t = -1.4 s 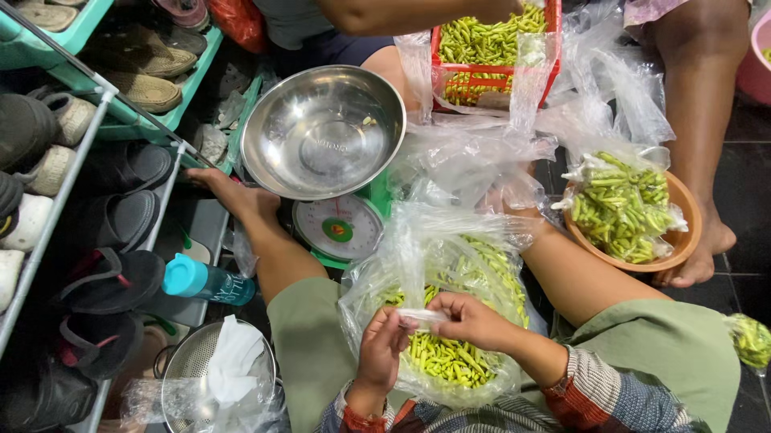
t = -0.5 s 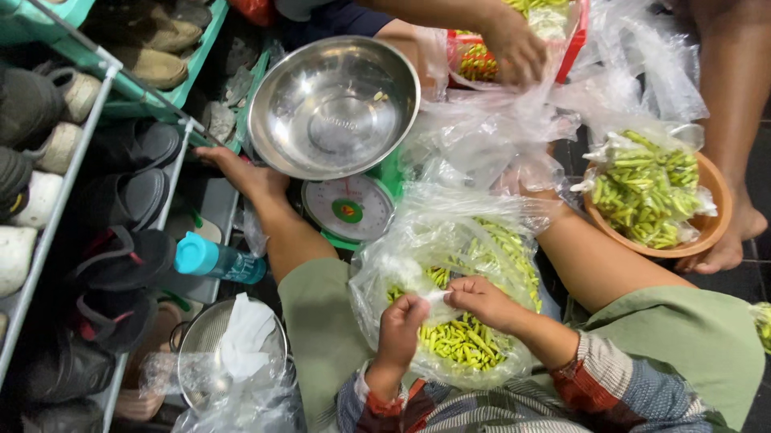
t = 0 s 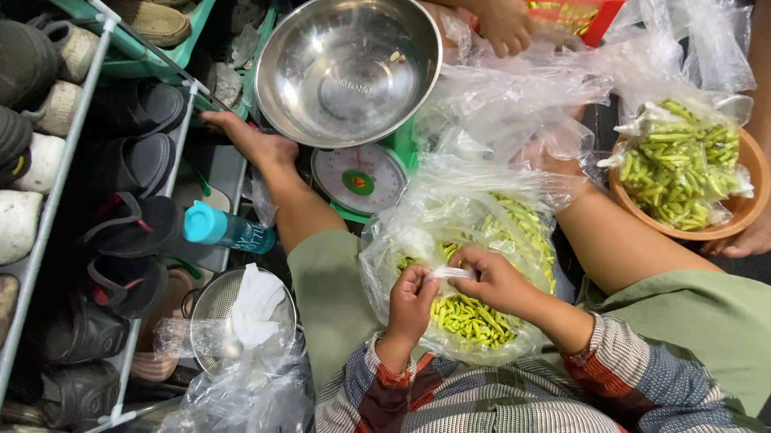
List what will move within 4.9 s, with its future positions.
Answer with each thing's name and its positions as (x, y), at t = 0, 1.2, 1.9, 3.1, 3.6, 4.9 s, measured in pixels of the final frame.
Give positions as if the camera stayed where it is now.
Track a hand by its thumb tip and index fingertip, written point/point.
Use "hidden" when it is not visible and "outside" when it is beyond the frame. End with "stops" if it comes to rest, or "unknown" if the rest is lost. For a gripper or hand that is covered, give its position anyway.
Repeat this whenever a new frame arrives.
small clear plastic bag: (440, 272) (453, 278) (454, 299) (422, 260) (423, 259) (423, 270)
left hand: (437, 279)/(433, 277) (455, 293)/(449, 278) (415, 297)/(436, 263) (399, 261)/(408, 243) (401, 260)/(410, 243) (391, 262)/(409, 238)
right hand: (453, 283)/(450, 269) (467, 290)/(460, 278) (465, 316)/(463, 305) (430, 255)/(440, 238) (438, 277)/(440, 261) (426, 268)/(414, 250)

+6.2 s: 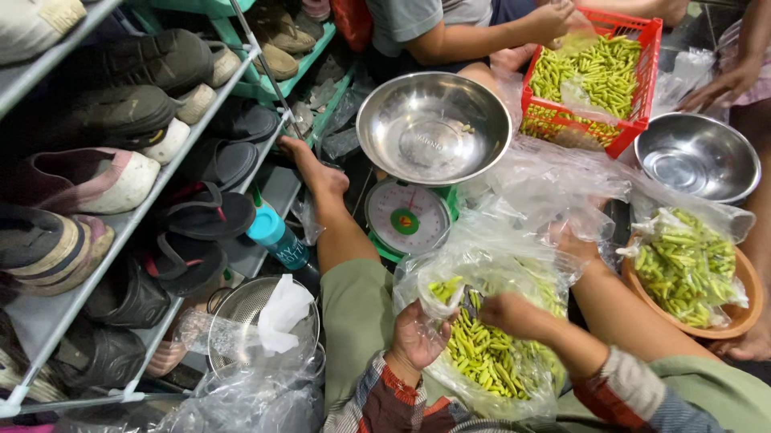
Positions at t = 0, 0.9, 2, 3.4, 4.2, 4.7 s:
small clear plastic bag: (441, 301) (462, 318) (457, 321) (471, 338) (446, 319) (441, 306)
left hand: (422, 305)/(441, 290) (440, 304)/(460, 300) (441, 318)/(448, 294) (454, 321)/(468, 308) (426, 313)/(444, 289) (420, 303)/(432, 293)
right hand: (477, 320)/(479, 321) (459, 374)/(454, 331) (489, 327)/(477, 301) (482, 334)/(471, 314) (469, 344)/(473, 323) (454, 365)/(463, 329)

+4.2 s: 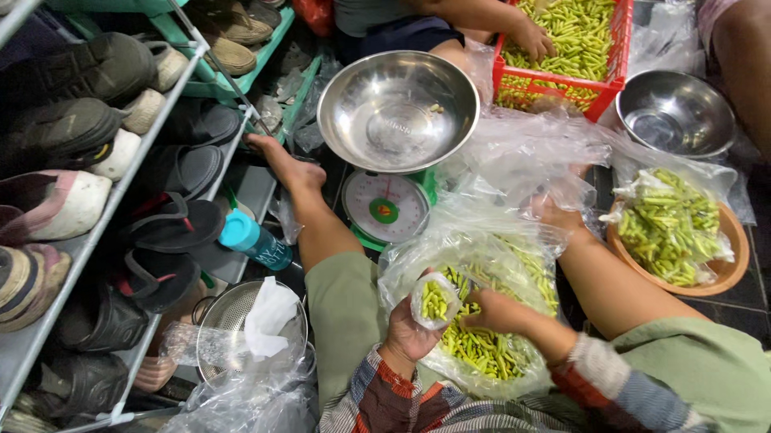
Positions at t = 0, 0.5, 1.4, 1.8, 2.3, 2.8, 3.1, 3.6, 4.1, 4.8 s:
small clear plastic bag: (434, 302) (427, 289) (430, 287) (445, 291) (451, 293) (470, 307) (467, 290) (466, 281) (461, 231) (449, 125)
handful of green chilies: hidden hidden (482, 303) (467, 273) (454, 287) hidden hidden hidden hidden hidden
left hand: (412, 298)/(430, 271) (407, 288)/(419, 277) (409, 288)/(420, 277) (419, 287)/(430, 271) (423, 290)/(435, 275) (438, 297)/(453, 294) (435, 290)/(454, 297) (430, 289)/(448, 292) (426, 296)/(454, 281) (433, 292)/(454, 281)
right hand: (460, 323)/(463, 302) (448, 345)/(454, 309) (484, 325)/(474, 306) (467, 291)/(459, 270) (473, 293)/(459, 275) (464, 285)/(457, 279) (469, 271)/(461, 258) (466, 273)/(462, 254) (480, 191)/(470, 184) (504, 226)/(504, 225)

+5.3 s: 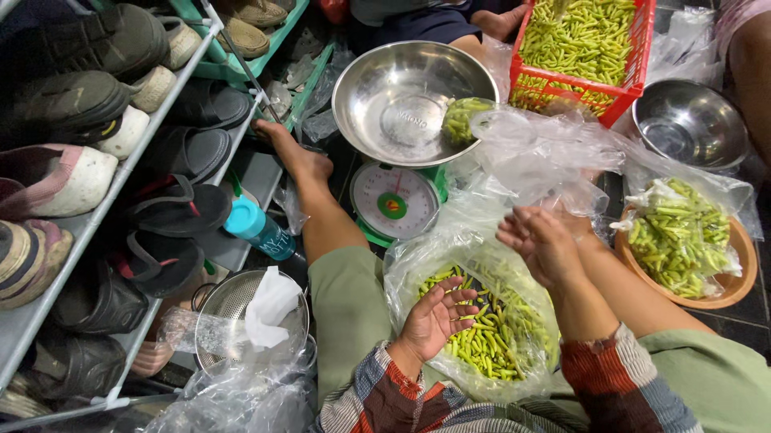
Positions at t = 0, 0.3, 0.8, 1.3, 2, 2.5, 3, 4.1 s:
small clear plastic bag: (470, 121) (474, 121) (444, 297) (465, 296) (464, 303) (473, 318) (465, 327) (477, 307)
left hand: (443, 289)/(461, 281) (439, 289)/(456, 279) (459, 330)/(417, 264) (463, 314)/(468, 311) (463, 314)/(467, 319) (476, 325)/(476, 330) (481, 329)/(474, 335) (476, 323)/(474, 333)
right hand: (522, 213)/(516, 213) (502, 132)/(507, 131) (463, 287)/(462, 285) (513, 253)/(518, 239) (494, 281)/(497, 274) (507, 319)/(500, 312) (483, 332)/(483, 328) (626, 249)/(619, 241)

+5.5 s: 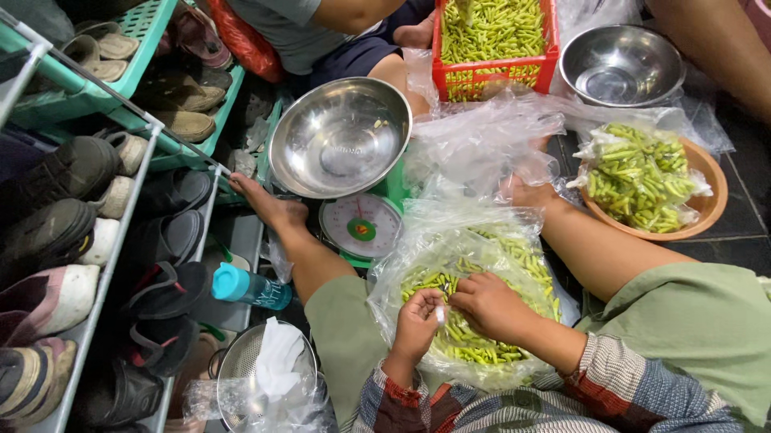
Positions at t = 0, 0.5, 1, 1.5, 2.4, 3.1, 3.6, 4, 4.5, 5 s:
small clear plastic bag: (441, 318) (436, 311) (447, 307) (447, 306) (529, 290) (654, 212) stops
small clear plastic bag: hidden hidden hidden hidden hidden hidden (453, 262) (467, 261) (433, 274) (422, 304)
left hand: (445, 307)/(442, 296) (441, 300)/(440, 301) (447, 314)/(450, 309) (447, 308)/(451, 312) (489, 338)/(476, 296) (463, 318)/(462, 301) (449, 313)/(436, 289) (447, 313)/(444, 306) (452, 334)/(444, 327) (441, 333)/(434, 321)
right hand: (459, 310)/(455, 307) (440, 317)/(445, 312) (458, 301)/(455, 297) (452, 310)/(458, 310) (536, 261)/(536, 263) (657, 138)/(650, 126) (459, 310)/(438, 308) (450, 325)/(463, 321) (460, 298)/(457, 301) (451, 323)/(448, 321)

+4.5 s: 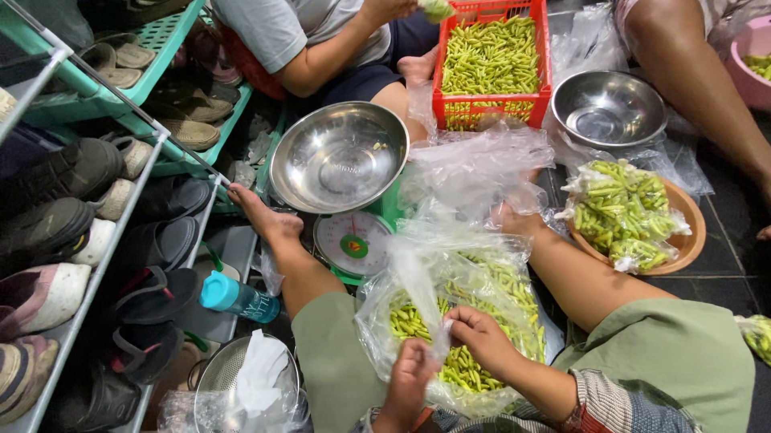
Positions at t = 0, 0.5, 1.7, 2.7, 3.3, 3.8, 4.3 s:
small clear plastic bag: (423, 301) (411, 330) (426, 341) (423, 331) (425, 356) (414, 361) (417, 348)
left hand: (438, 362)/(432, 355) (428, 360)/(422, 348) (437, 356)/(430, 348) (425, 350)/(420, 348) (435, 353)/(422, 331) (427, 360)/(409, 338) (434, 350)/(409, 332)
right hand: (449, 326)/(445, 330) (438, 351)/(435, 348) (442, 336)/(443, 339) (445, 365)/(424, 349) (444, 346)/(436, 341) (420, 359)/(422, 330) (449, 340)/(447, 329)

